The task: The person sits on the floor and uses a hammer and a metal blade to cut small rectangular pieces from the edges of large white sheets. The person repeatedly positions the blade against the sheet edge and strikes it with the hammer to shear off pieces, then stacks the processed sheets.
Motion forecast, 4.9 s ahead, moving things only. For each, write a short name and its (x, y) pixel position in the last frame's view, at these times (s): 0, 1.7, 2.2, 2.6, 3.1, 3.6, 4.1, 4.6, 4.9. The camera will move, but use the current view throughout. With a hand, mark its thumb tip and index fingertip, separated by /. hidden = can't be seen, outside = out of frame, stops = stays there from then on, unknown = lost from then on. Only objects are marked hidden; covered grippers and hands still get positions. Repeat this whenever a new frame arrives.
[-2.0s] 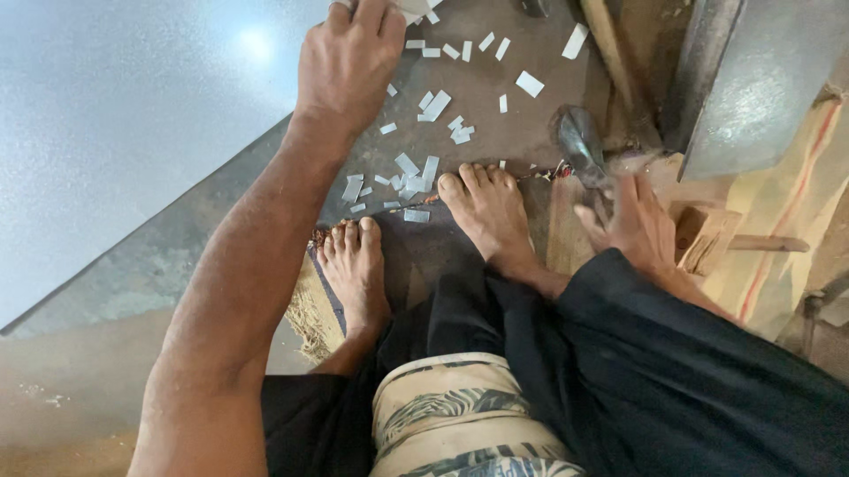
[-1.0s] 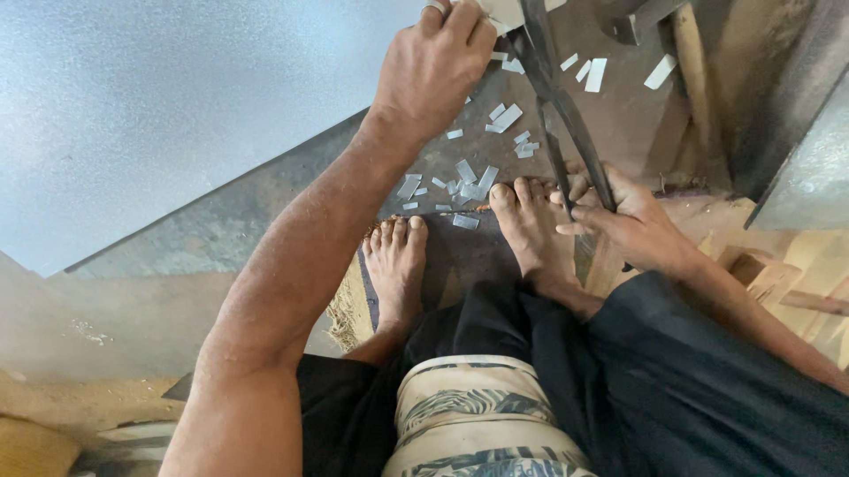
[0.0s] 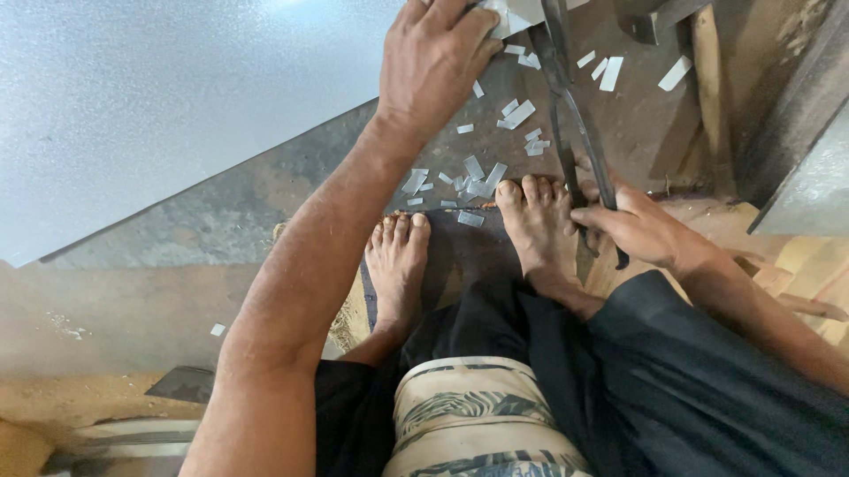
large silver-white metal sheet: (192, 93) hidden hidden (175, 101) (193, 74) (194, 83) (199, 85) (211, 80) (218, 82)
long black tin snips: (561, 93) (536, 100) (530, 97) (529, 93) (522, 93) (521, 81) (524, 85) (554, 71) (554, 75)
small notched metal template: (515, 16) hidden hidden hidden outside stops
right hand: (577, 214)/(567, 174) (564, 228)/(538, 187) (544, 227)/(523, 180) (556, 230)/(529, 194) (546, 228)/(513, 192) (559, 211)/(526, 153) (556, 223)/(521, 184) (572, 195)/(553, 123) (572, 199)/(554, 135)

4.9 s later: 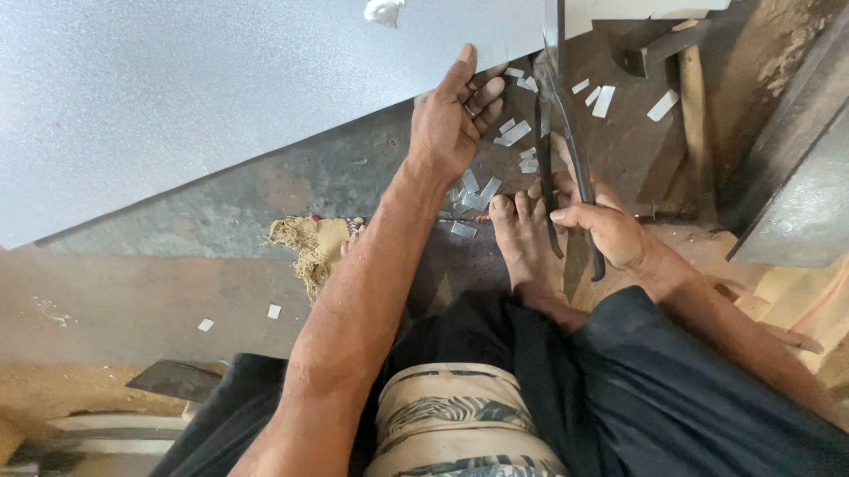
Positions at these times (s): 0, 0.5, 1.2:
large silver-white metal sheet: (232, 82) (308, 135) (335, 149)
long black tin snips: (553, 99) (592, 151) (631, 111)
left hand: (462, 60)/(481, 64) (467, 137)/(490, 154) (520, 139)/(540, 139)
right hand: (564, 216)/(551, 155) (649, 207)/(649, 224) (727, 124)/(725, 109)

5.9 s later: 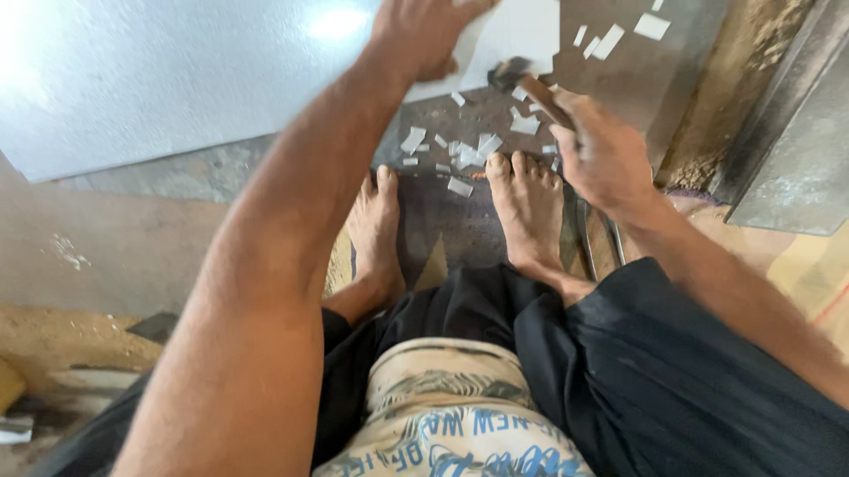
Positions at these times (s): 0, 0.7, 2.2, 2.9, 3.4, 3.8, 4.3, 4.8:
large silver-white metal sheet: hidden outside hidden outside (215, 9) outside (255, 38) (247, 36)
small wooden-handled hammer: (544, 99) hidden (586, 162) stops
small notched metal template: hidden (422, 100) (422, 100) (422, 100) (422, 100) (422, 100) (422, 100) (403, 128)
right hand: (557, 131)/(565, 97) (537, 3)/(536, 16) unknown

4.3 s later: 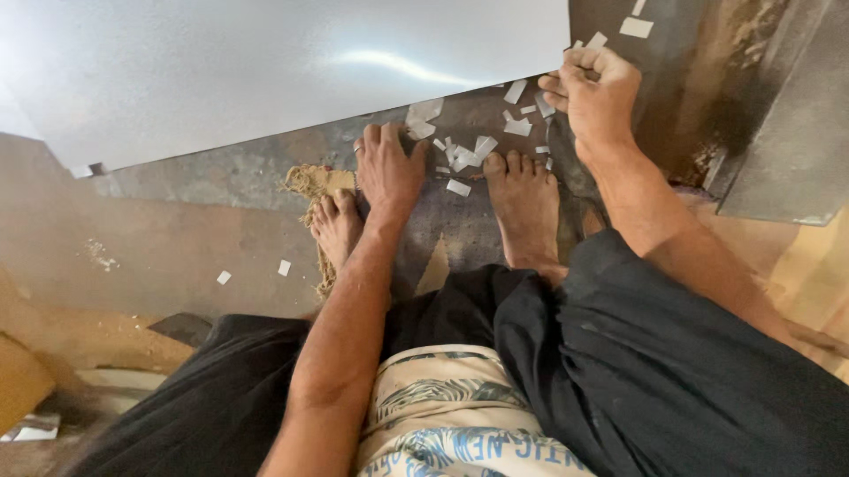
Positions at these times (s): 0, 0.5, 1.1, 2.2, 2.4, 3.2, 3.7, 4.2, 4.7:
large silver-white metal sheet: (272, 64) (265, 62) (263, 39) (263, 39) (263, 39) (263, 39) (264, 32) (253, 43) (258, 33)
long black tin snips: (573, 179) (573, 179) (573, 179) (573, 179) (573, 179) (582, 162) (574, 112) (571, 103) (570, 104)
small wooden-handled hammer: (560, 158) (560, 158) (560, 158) (624, 121) (663, 112) (674, 126) stops
small notched metal template: (423, 118) (401, 137) (524, 63) (536, 53) (556, 27) (550, 31) (547, 28) stops
left hand: (425, 147)/(396, 133) (388, 149)/(389, 144) (475, 100)/(492, 61) (487, 79)/(492, 66) (502, 54)/(507, 42) (504, 59)/(510, 43) (507, 56)/(512, 42) (511, 53)/(514, 39) (510, 56)/(519, 27)
right hand: (565, 64)/(559, 60) (558, 67)/(553, 63) (554, 78)/(556, 71) (614, 149)/(646, 128) (626, 156)/(653, 133) (502, 184)/(507, 172) (573, 224)/(573, 196) (571, 200)/(569, 181) (562, 196)/(567, 176)

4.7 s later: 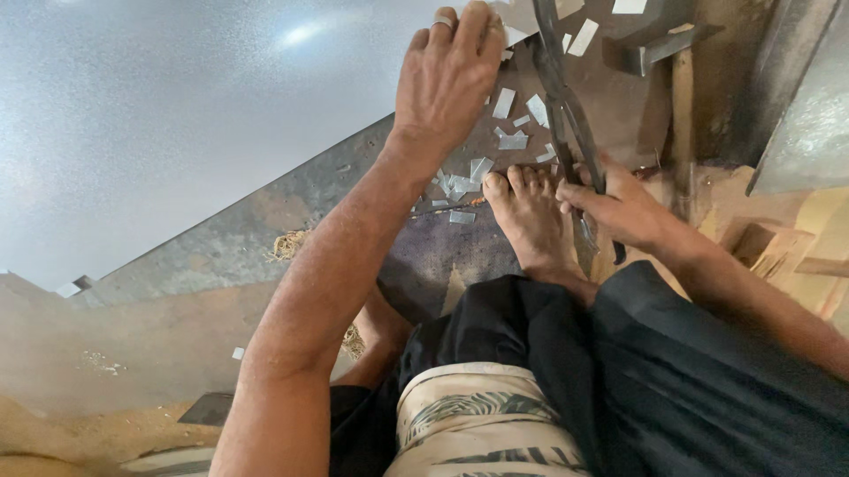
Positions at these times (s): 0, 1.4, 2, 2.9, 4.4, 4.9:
large silver-white metal sheet: (186, 106) (186, 118) (189, 126) (188, 126) (209, 96) (243, 115)
long black tin snips: (560, 93) (548, 115) (534, 102) (532, 101) (553, 80) (547, 109)
small notched metal template: (519, 19) (505, 31) (501, 40) (393, 72) hidden hidden
left hand: (482, 55)/(486, 21) (475, 54)/(473, 45) (471, 42)/(473, 32) (411, 27)/(399, 47) (465, 48)/(484, 50) (458, 87)/(474, 112)
right hand: (568, 191)/(567, 164) (584, 230)/(567, 201) (564, 217)/(551, 171) (570, 225)/(549, 175) (574, 204)/(553, 140) (588, 217)/(568, 178)

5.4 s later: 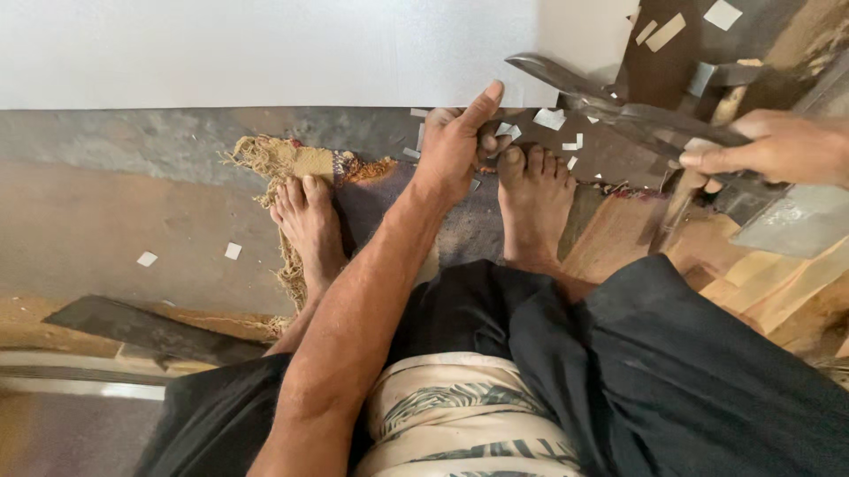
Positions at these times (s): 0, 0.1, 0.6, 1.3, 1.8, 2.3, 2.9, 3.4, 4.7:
large silver-white metal sheet: (305, 53) (314, 60) (314, 57) (280, 50) (280, 50) (280, 50) (280, 50) (280, 50) outside
long black tin snips: (624, 115) (635, 104) (641, 105) (591, 197) (649, 264) (649, 264) (649, 264) (649, 264) hidden
small wooden-handled hammer: (710, 139) (710, 139) (710, 139) (710, 139) (710, 139) (684, 115) (567, 116) (649, 42) hidden
left hand: (492, 92)/(513, 115) (496, 99)/(509, 118) (531, 106)/(549, 113) (512, 106)/(494, 122) (486, 56)/(476, 75) (444, 66)/(441, 67) (444, 63)/(445, 58) (437, 71)/(436, 64) outside
right hand: (682, 166)/(710, 178) (700, 145)/(731, 148) (715, 139)/(730, 124) (516, 191)/(528, 169) (622, 172)/(668, 138) (661, 161)/(696, 145) (576, 149)/(584, 114) (640, 87)/(668, 41) outside

